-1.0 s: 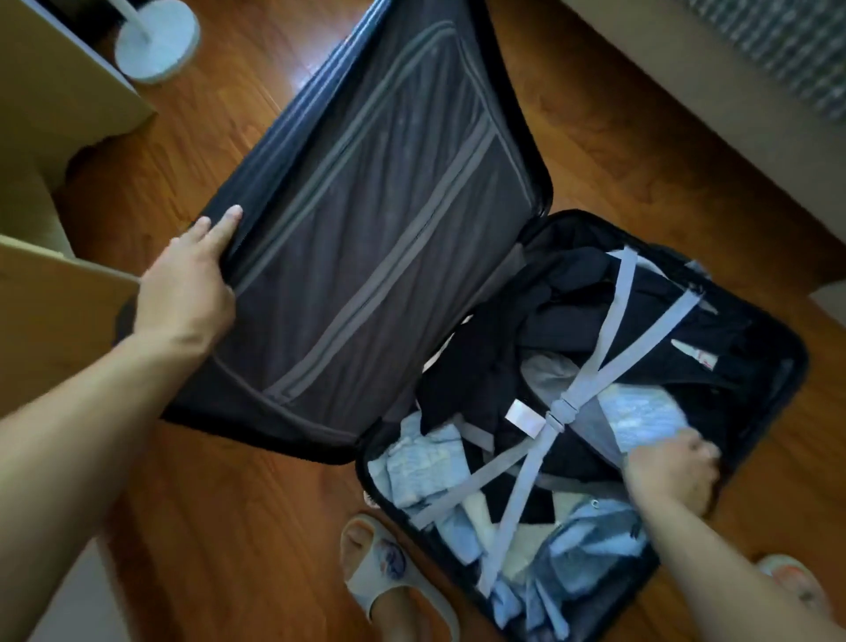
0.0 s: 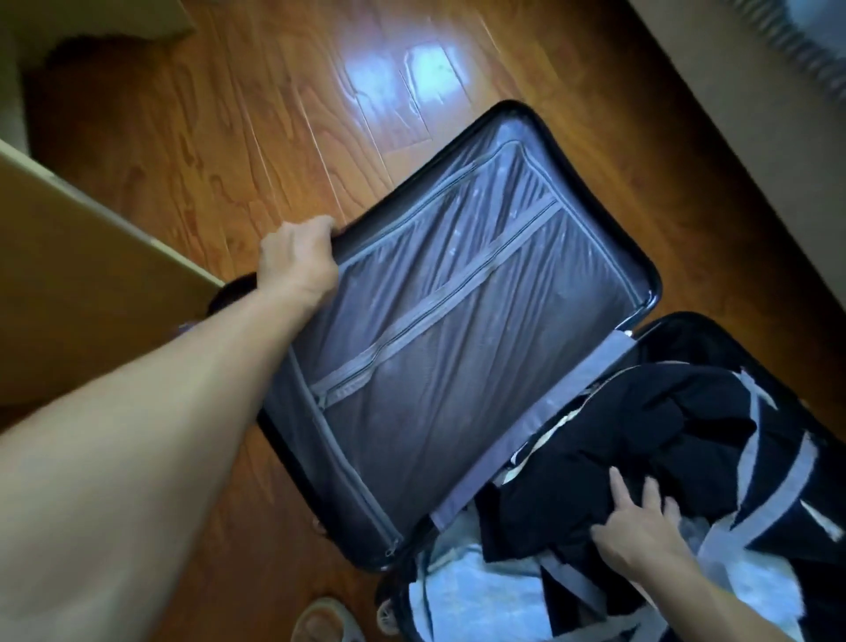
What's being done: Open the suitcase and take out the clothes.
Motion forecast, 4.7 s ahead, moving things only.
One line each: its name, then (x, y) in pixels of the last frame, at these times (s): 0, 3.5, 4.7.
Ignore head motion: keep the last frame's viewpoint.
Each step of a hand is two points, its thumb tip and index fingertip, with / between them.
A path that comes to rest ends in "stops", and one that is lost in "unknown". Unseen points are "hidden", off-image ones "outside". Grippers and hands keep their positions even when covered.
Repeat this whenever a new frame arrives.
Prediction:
dark hard-shell suitcase: (529, 424) (609, 392) (609, 392)
left hand: (309, 257)/(326, 236) outside unknown
right hand: (600, 515)/(627, 467) outside unknown

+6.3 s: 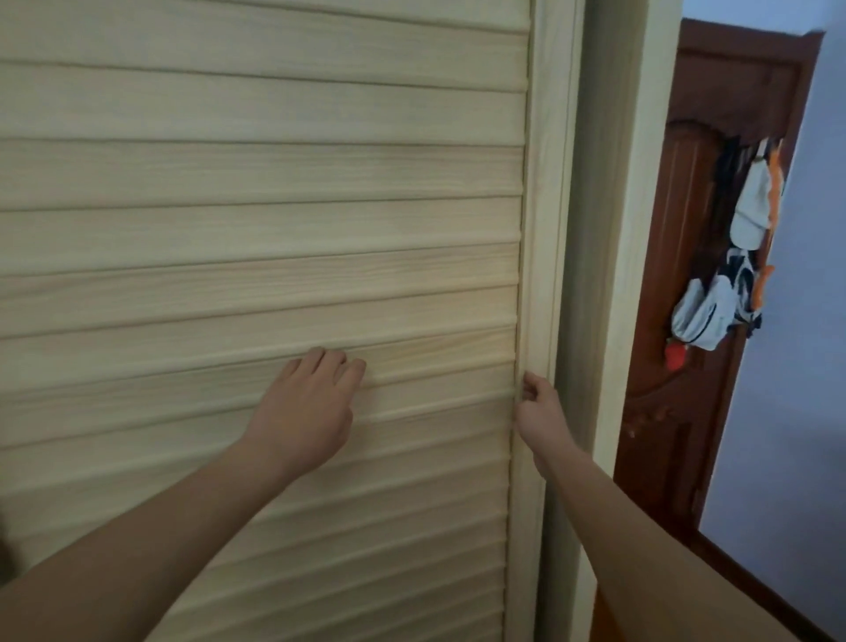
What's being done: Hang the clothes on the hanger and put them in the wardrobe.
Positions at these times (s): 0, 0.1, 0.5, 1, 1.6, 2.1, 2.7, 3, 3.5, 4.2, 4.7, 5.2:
louvered sliding wardrobe door: (278, 304) (262, 303) (139, 319) outside outside outside outside outside outside outside outside hidden
green wire hanger: hidden hidden hidden (226, 64) (226, 64) (226, 64) (226, 64) (226, 64) (226, 64) (208, 19) (222, 74) outside
bunch of pink and blue hangers: hidden hidden (290, 49) (290, 49) (290, 49) (251, 25) (243, 46) (265, 48) (274, 32) (265, 58) (265, 58) hidden
left hand: (333, 411)/(348, 374) (349, 404)/(368, 363) (356, 366)/(371, 327) (136, 384)/(129, 317) (62, 387)/(68, 341) outside outside outside outside outside (52, 153)/(24, 72) outside/(534, 632)
right hand: (516, 413)/(522, 377) (499, 416)/(503, 381) (419, 464)/(384, 411) (352, 368)/(338, 309) (359, 283)/(338, 231) (262, 111)/(267, 113) (252, 37)/(262, 43) (285, 19)/(295, 19) (289, 30)/(297, 29) outside (294, 85)/(306, 108) outside

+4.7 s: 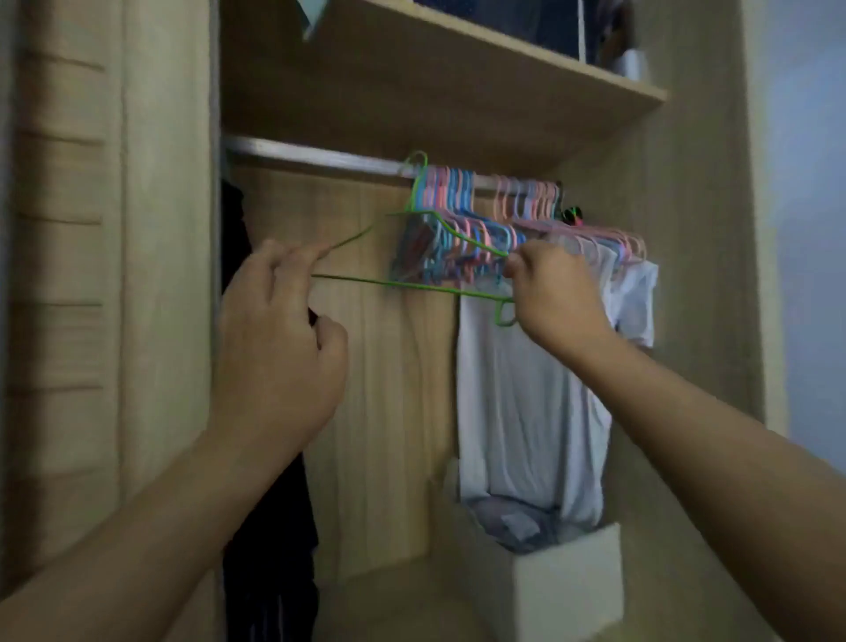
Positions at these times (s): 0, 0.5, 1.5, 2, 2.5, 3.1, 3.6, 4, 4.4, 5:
green wire hanger: (416, 245) outside hidden hidden hidden hidden hidden hidden hidden hidden
left hand: (319, 325)/(317, 252) outside unknown

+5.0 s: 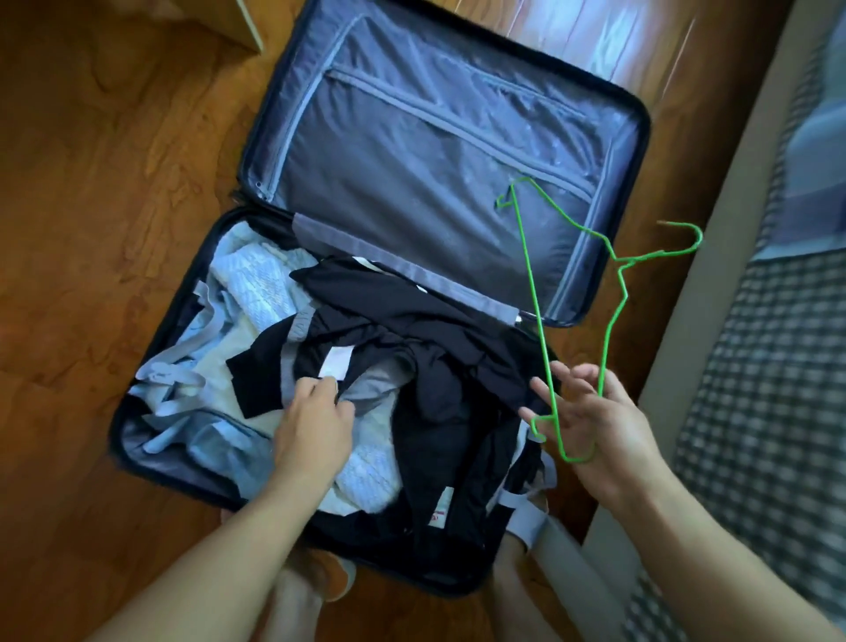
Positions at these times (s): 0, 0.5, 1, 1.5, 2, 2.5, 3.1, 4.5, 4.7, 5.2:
green wire hanger: (575, 298) outside hidden hidden hidden hidden hidden hidden hidden hidden
black jacket: (423, 377) (362, 641) hidden hidden hidden hidden hidden hidden hidden hidden
right hand: (561, 414)/(572, 383) outside/(810, 633) unknown

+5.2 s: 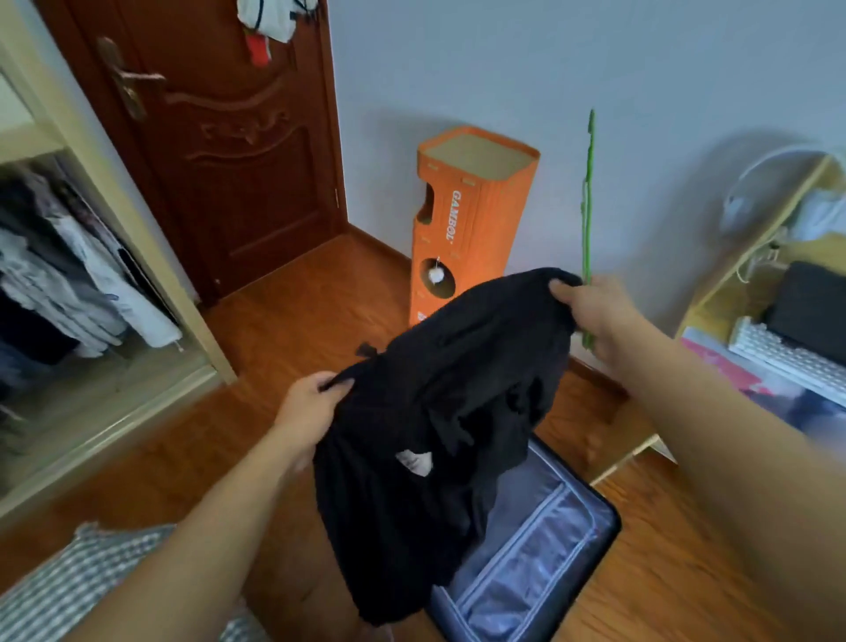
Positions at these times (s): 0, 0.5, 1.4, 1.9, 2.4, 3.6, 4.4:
green wire hanger: (587, 232) (477, 202) (722, 260) (694, 294) (674, 261) (623, 225) (606, 213)
black jacket: (436, 430) (468, 448) (646, 610) outside (607, 515) (619, 484) (613, 446)
left hand: (355, 385)/(365, 388) (438, 308)/(437, 278) outside outside (471, 551)/(491, 546) (523, 546)/(531, 547) (520, 503)/(530, 493)
right hand: (548, 288)/(548, 289) (505, 310)/(505, 328) (692, 338)/(684, 347) (668, 358)/(679, 369) (660, 311)/(664, 317) (626, 294)/(620, 298) (597, 271)/(597, 271)

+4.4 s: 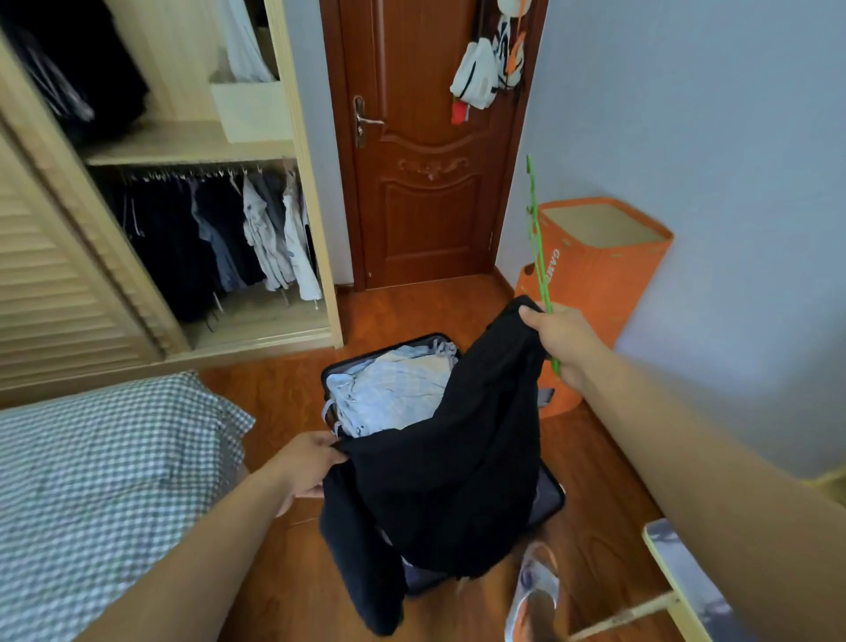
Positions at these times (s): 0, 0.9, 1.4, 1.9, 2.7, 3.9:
green wire hanger: (539, 258) outside (540, 69) (477, 200) (430, 292) (405, 221)
black jacket: (449, 470) (497, 259) (495, 292) (414, 345) (334, 424) (398, 296)
left hand: (346, 462)/(356, 458) (415, 315)/(425, 314) (387, 381)/(378, 388) (290, 220)/(293, 216) (272, 258)/(286, 220) (346, 139)/(283, 141)
right hand: (518, 310)/(518, 310) (551, 34)/(543, 45) (531, 120)/(531, 119) (482, 226)/(477, 228) (511, 321)/(486, 325) (466, 280)/(465, 289)

